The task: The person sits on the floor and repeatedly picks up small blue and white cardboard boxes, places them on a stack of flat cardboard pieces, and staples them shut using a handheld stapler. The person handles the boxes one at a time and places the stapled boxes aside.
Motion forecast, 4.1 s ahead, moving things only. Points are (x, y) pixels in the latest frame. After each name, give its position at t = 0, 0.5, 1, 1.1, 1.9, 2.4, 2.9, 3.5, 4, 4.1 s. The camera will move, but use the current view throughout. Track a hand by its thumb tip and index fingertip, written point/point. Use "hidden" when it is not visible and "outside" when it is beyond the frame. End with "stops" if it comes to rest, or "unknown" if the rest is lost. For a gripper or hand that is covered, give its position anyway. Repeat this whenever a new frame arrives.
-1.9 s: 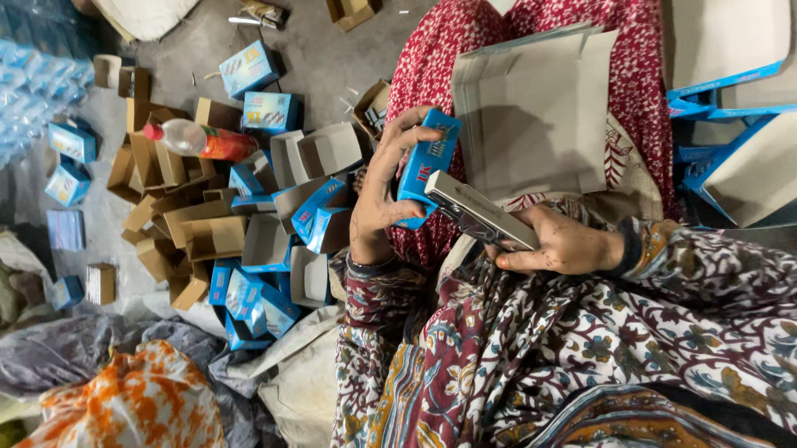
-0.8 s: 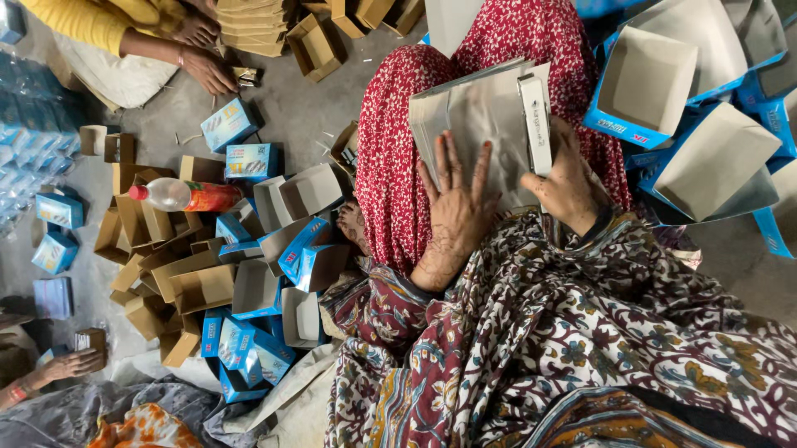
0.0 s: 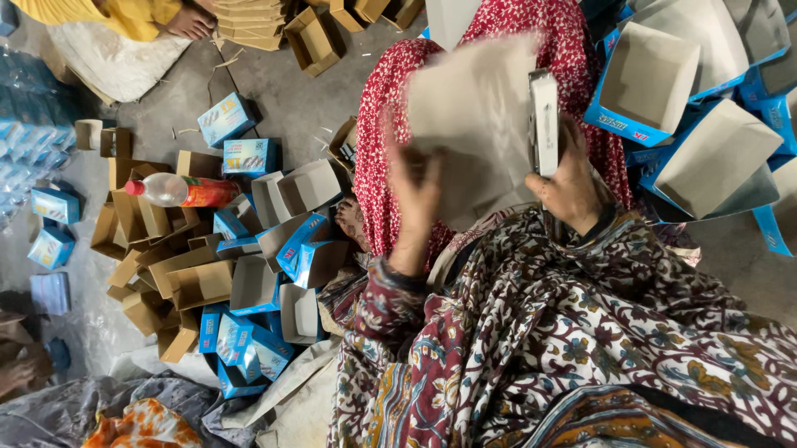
white and metal stapler: (543, 124) hidden hidden hidden hidden (495, 198) (522, 182) (504, 203) (484, 208) (477, 210)
large blue and white folding cardboard box: (471, 124) (379, 153) (453, 195) (453, 197) (450, 206) (386, 208) (360, 222) (382, 212) (400, 211) (401, 215)
left hand: (434, 155)/(386, 122) (353, 195)/(299, 166) (399, 184)/(390, 160) (393, 175)/(395, 158) (401, 188)/(418, 136) (318, 192)/(352, 145) (342, 241)/(360, 183) (411, 284)/(395, 198) (441, 273)/(412, 194) (442, 271)/(413, 192)
right hand: (522, 177)/(534, 135) (484, 186)/(465, 140) (484, 138)/(474, 107) (479, 142)/(467, 114) (428, 160)/(438, 143) (522, 203)/(503, 166) (556, 210)/(544, 156) (548, 259)/(478, 230) (520, 265)/(467, 242) (513, 264)/(472, 241)

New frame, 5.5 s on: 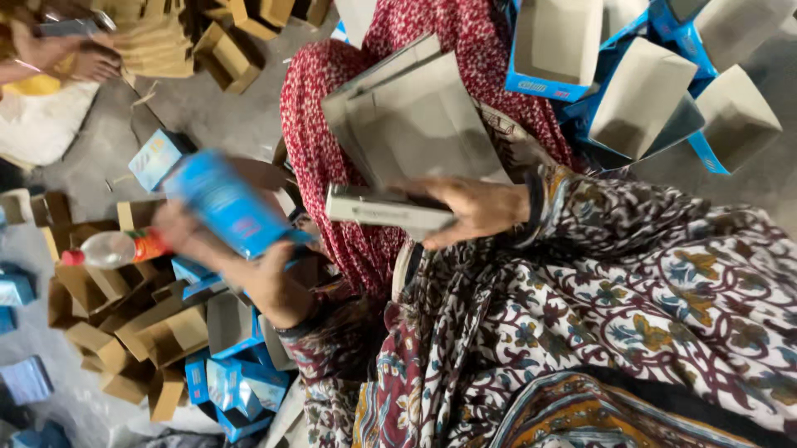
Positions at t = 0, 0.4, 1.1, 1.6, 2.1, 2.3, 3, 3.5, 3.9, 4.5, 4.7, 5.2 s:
white and metal stapler: (389, 210) (435, 199) hidden hidden hidden (435, 188) (450, 186) (426, 206) (419, 198) (416, 180) (411, 185) (404, 233)
large blue and white folding cardboard box: (230, 205) (364, 149) (422, 195) (423, 208) (410, 236) (359, 229) (321, 246) (337, 237) (341, 232) (337, 219) (325, 228) (320, 231)
left hand: (294, 248)/(192, 208) (390, 210)/(272, 227) (376, 192)/(382, 174) (366, 198)/(378, 173) (345, 220)/(380, 184) (285, 231)/(317, 184) (293, 279)/(306, 212) (338, 283)/(333, 212) (358, 275)/(338, 211) (374, 257)/(335, 192) (355, 266)/(322, 196) (333, 275)/(319, 191)
right hand: (426, 255)/(387, 192) (431, 170)/(423, 109) (432, 152)/(408, 141) (399, 183)/(405, 165) (404, 175)/(399, 155) (431, 162)/(420, 131) (479, 190)/(449, 172) (482, 237)/(422, 231) (471, 231)/(422, 225) (454, 215)/(439, 214) (456, 224)/(434, 217) (459, 265)/(415, 254)

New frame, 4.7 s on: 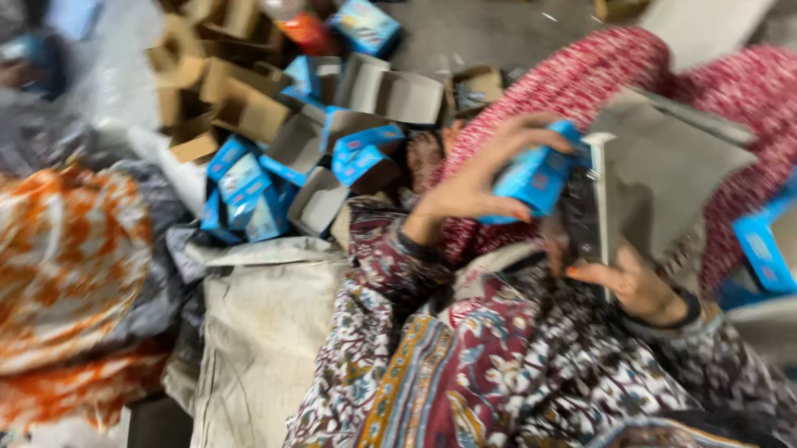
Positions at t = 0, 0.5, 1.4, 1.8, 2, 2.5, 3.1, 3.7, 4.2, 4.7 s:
white and metal stapler: (592, 212) (566, 242) (628, 221) (704, 206) (702, 198) (707, 182) (723, 175) (716, 173) (704, 169) (703, 162)
large blue and white folding cardboard box: (536, 174) (529, 172) (668, 169) hidden hidden hidden hidden hidden hidden hidden
small nested blue boxes: (366, 156) (366, 156) (366, 156) (366, 156) (366, 156) (366, 156) (375, 152) (374, 155) (381, 151) (378, 143)
left hand: (527, 227)/(558, 149) (508, 215)/(554, 142) (650, 165)/(628, 79) (598, 204)/(608, 134) (595, 210)/(607, 139) (474, 144)/(454, 100) (372, 164)/(349, 124) (366, 164)/(350, 134) (376, 166)/(362, 134) (376, 159)/(362, 132)
right hand: (577, 273)/(563, 249) (568, 307)/(544, 263) (615, 253)/(606, 245) (669, 226)/(699, 194) (664, 215)/(706, 180) (659, 219)/(692, 200) (671, 216)/(707, 198) (673, 218)/(715, 190) (665, 214)/(704, 188) (664, 211)/(701, 187)

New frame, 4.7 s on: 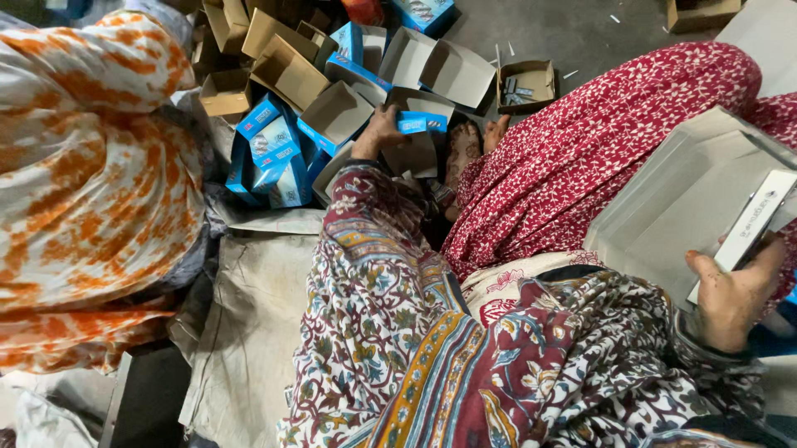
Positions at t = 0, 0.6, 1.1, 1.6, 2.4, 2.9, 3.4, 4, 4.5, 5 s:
white and metal stapler: (747, 230) (745, 247) (729, 246) (720, 250) (719, 265) (721, 264) (712, 271) (719, 271) (706, 267) (698, 248)
small nested blue boxes: (416, 129) (423, 137) (475, 199) hidden hidden hidden hidden hidden hidden hidden
small blue and white open box: (334, 117) (334, 117) (334, 117) (334, 117) (334, 117) (347, 106) (379, 93) hidden hidden hidden
small blue and white open box: (330, 177) (330, 177) (330, 177) (330, 177) (330, 177) (330, 177) (330, 177) (330, 177) (330, 177) (349, 121)
left hand: (411, 145)/(403, 114) (421, 149)/(410, 124) (443, 170)/(457, 136) (124, 19)/outside (347, 163)/(324, 124) (345, 140)/(343, 130) (342, 139)/(344, 134) (214, 6)/outside (366, 163)/(366, 149) (381, 143)/(372, 111)
right hand: (690, 266)/(733, 252) (689, 277)/(739, 261) (678, 277)/(717, 268) (681, 282)/(717, 264) (682, 278)/(709, 264) (685, 279)/(702, 266) (680, 283)/(680, 278) (682, 280)/(686, 270) (667, 277)/(678, 272) (661, 271)/(688, 259)

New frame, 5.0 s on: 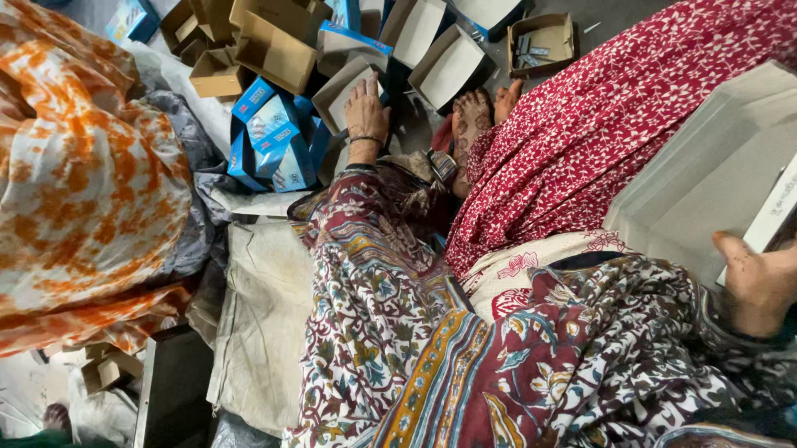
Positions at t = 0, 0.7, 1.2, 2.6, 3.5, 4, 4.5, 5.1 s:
white and metal stapler: (772, 214) (775, 209) (750, 249) (784, 247) outside outside outside outside
large blue and white folding cardboard box: (704, 174) (704, 174) (704, 174) (704, 174) (704, 174) (730, 210) (708, 210) (690, 185)
small blue and white open box: (345, 95) (363, 109) hidden hidden hidden hidden hidden hidden
small blue and white open box: (354, 50) (354, 50) (420, 53) hidden hidden hidden hidden hidden
left hand: (387, 110)/(373, 74) (390, 93)/(392, 93) (439, 146)/(423, 133) (568, 182)/(597, 147) (678, 301)/(741, 238) (706, 277)/(791, 274) (707, 239)/(723, 179) (663, 175)/(646, 174)
right hand: (722, 242)/(758, 228) (719, 247)/(764, 236) (709, 258)/(710, 251) (704, 274)/(775, 257) (717, 283)/(784, 264) (726, 288)/(789, 272) (727, 291)/(792, 272) (740, 290)/outside

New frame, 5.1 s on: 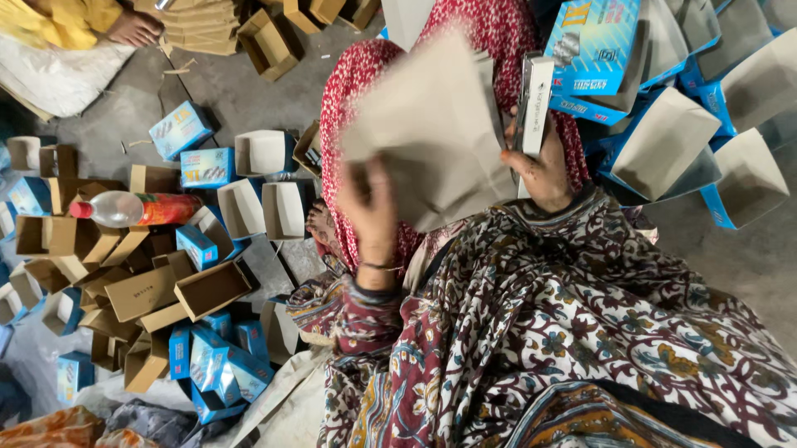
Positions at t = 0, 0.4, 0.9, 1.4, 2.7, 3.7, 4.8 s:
white and metal stapler: (533, 109) hidden hidden hidden (497, 172) (444, 201) (441, 233)
large blue and white folding cardboard box: (430, 131) (344, 180) (450, 199) (449, 205) (351, 203) (377, 205) (372, 194)
left hand: (376, 162)/(376, 167) (312, 223)/(255, 198) (406, 196)/(391, 158) (387, 171)/(398, 141) (280, 219)/(317, 180) (393, 266)/(372, 195) (380, 256)/(366, 187)
right hand: (503, 157)/(514, 114) (444, 223)/(430, 169) (460, 152)/(451, 133) (419, 158)/(429, 139) (535, 191)/(513, 142) (490, 254)/(444, 229) (470, 278)/(464, 264)

